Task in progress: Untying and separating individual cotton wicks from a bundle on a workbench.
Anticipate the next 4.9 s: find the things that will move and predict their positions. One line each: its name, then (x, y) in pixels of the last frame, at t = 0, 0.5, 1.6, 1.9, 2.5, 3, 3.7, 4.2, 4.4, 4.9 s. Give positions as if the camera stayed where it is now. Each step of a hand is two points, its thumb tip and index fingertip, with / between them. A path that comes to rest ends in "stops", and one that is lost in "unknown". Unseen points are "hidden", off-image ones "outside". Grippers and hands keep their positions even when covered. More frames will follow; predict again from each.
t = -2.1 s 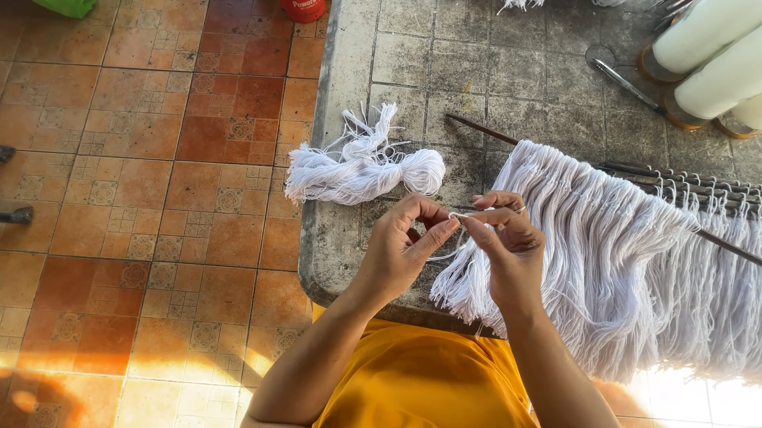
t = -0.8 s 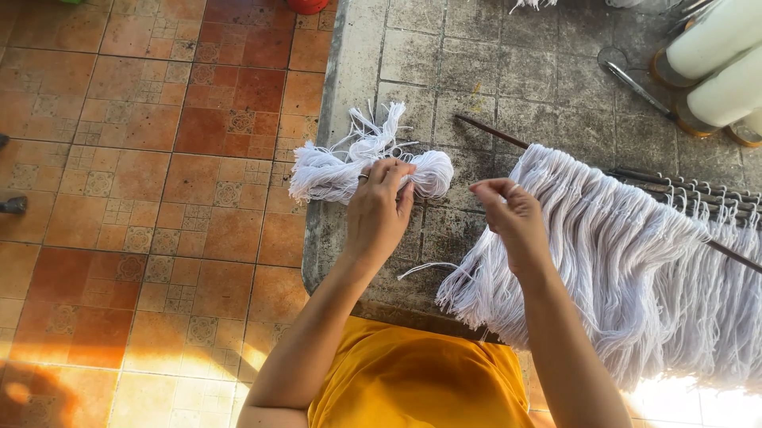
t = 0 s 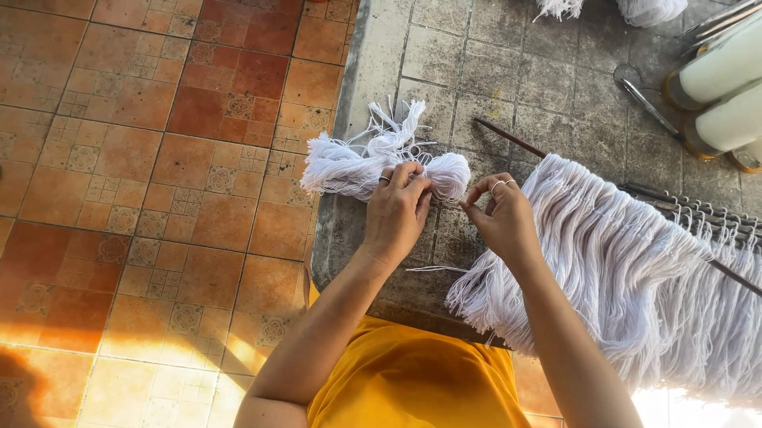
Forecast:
single white cotton wick: hidden hidden hidden hidden hidden (452, 215) (500, 229) (475, 225) (473, 228) (425, 233)
left hand: (426, 197)/(429, 189) (426, 199)/(429, 191) (428, 201)/(430, 194) (447, 208)/(435, 201) (442, 202)/(437, 202) (424, 195)/(430, 196) (470, 243)/(492, 224) (368, 217)/(370, 210) (386, 223)/(381, 214) (389, 242)/(380, 244)
right hand: (465, 207)/(470, 202) (450, 193)/(461, 190) (460, 205)/(465, 200) (451, 207)/(455, 199) (451, 201)/(450, 199) (461, 229)/(462, 226) (537, 215)/(549, 204) (563, 193)/(569, 189) (587, 188)/(574, 207) (473, 231)/(455, 231)

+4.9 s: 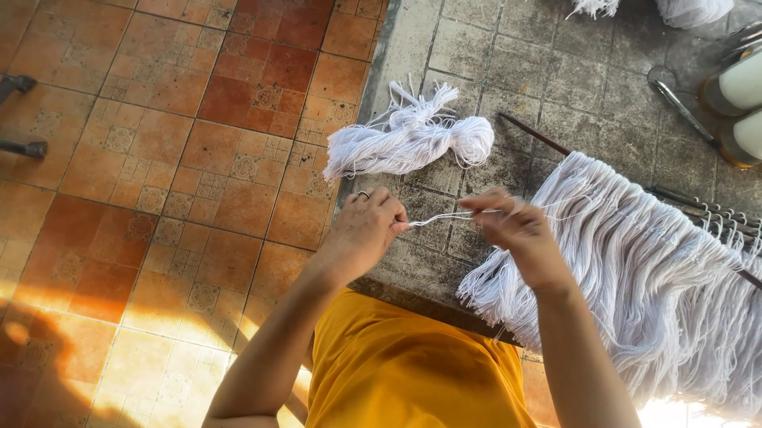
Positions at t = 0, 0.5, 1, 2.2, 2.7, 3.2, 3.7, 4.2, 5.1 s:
single white cotton wick: (443, 218) (522, 204) (489, 217) (472, 223) (523, 214) (525, 223) (511, 240) (518, 225) (509, 221)
left hand: (407, 225)/(398, 227) (474, 227)/(488, 232) (465, 212)/(469, 212) (514, 272)/(511, 268) (516, 212)/(514, 212) (523, 221)/(524, 222) (513, 220)/(507, 220) (512, 221)/(507, 221) (507, 224)/(505, 201)
right hand: (491, 216)/(473, 216) (573, 185)/(577, 193) (493, 222)/(509, 231) (528, 211)/(530, 210) (525, 221)/(522, 222) (532, 211)/(522, 224) (535, 214)/(522, 233) (532, 218)/(526, 235) (507, 227)/(510, 226)

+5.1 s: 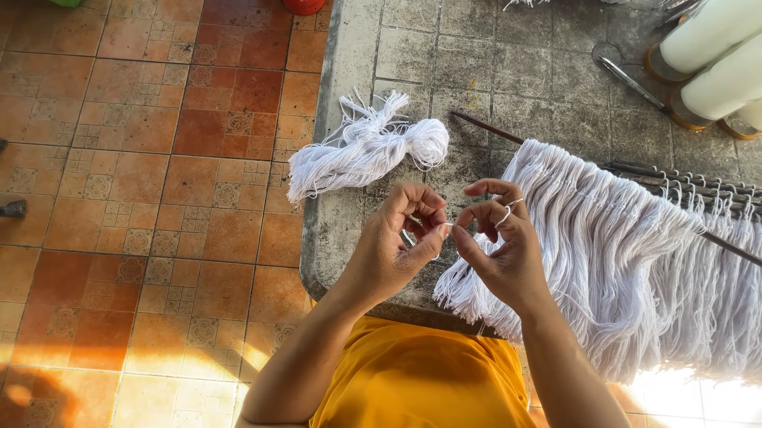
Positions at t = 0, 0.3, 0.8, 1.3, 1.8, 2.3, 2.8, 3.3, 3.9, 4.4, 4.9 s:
single white cotton wick: (450, 226) (449, 228) (464, 223) (480, 229) (438, 255) (433, 254) (438, 346) hidden hidden hidden hidden
single white cotton wick: hidden hidden hidden hidden hidden hidden (456, 230) (455, 191) (465, 207) (441, 219) (395, 223)
left hand: (445, 230)/(440, 208) (442, 233)/(440, 211) (447, 226)/(444, 212) (471, 239)/(465, 237) (406, 176)/(411, 159) (402, 183)/(411, 173) (423, 184)/(442, 168) (386, 226)/(397, 201) (449, 234)/(467, 202) (344, 215)/(342, 211) (382, 225)/(377, 226)
right hand: (451, 232)/(456, 229) (445, 239)/(448, 235) (462, 250)/(462, 253) (513, 202)/(473, 183) (451, 183)/(456, 178) (435, 185)/(443, 185) (466, 254)/(476, 258) (529, 170)/(540, 170) (482, 186)/(504, 193) (505, 186)/(509, 180) (397, 235)/(395, 221)

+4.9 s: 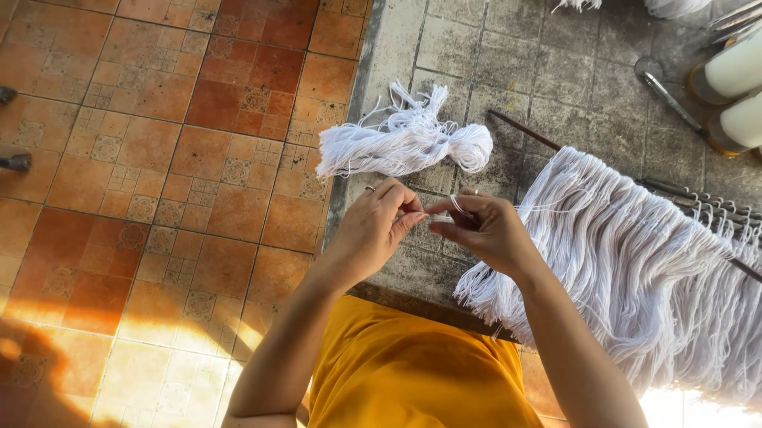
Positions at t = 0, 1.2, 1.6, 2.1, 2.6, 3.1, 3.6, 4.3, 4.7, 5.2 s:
single white cotton wick: (433, 215) (484, 201) (471, 211) (486, 227) (482, 216) (508, 222) (509, 218) (487, 218) (499, 220) (521, 219)
left hand: (421, 215)/(414, 216) (428, 209)/(431, 206) (452, 228)/(460, 226) (500, 239)/(507, 232) (507, 225)/(512, 214) (500, 226)/(495, 226) (506, 226)/(509, 222) (469, 204)/(470, 212) (492, 219)/(486, 222) (507, 224)/(502, 221)
right hand: (435, 227)/(433, 213) (545, 210)/(564, 194) (481, 208)/(486, 202) (518, 244)/(519, 241) (511, 231)/(516, 225) (506, 227)/(510, 222) (516, 219)/(507, 230) (511, 225)/(501, 230) (493, 229)/(490, 221) (567, 206)/(518, 182)

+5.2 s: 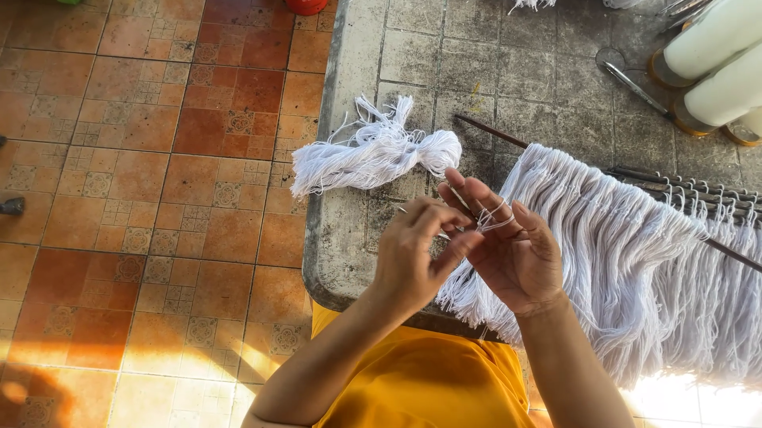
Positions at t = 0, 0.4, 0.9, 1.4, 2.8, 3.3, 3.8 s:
single white cotton wick: (479, 222) (465, 234) (444, 237) (441, 236) hidden hidden hidden
single white cotton wick: hidden hidden hidden hidden (450, 212) (433, 215) (401, 219)
left hand: (466, 228)/(462, 225) (425, 184)/(426, 178) (416, 187)/(416, 163) (415, 187)/(414, 164) (361, 227)/(357, 220) (343, 219)/(336, 221) (373, 236)/(368, 236)
right hand: (520, 205)/(471, 186) (528, 183)/(526, 219) (457, 191)/(459, 183) (438, 192)/(442, 185) (530, 192)/(537, 193) (521, 200)/(528, 197) (422, 236)/(436, 230)

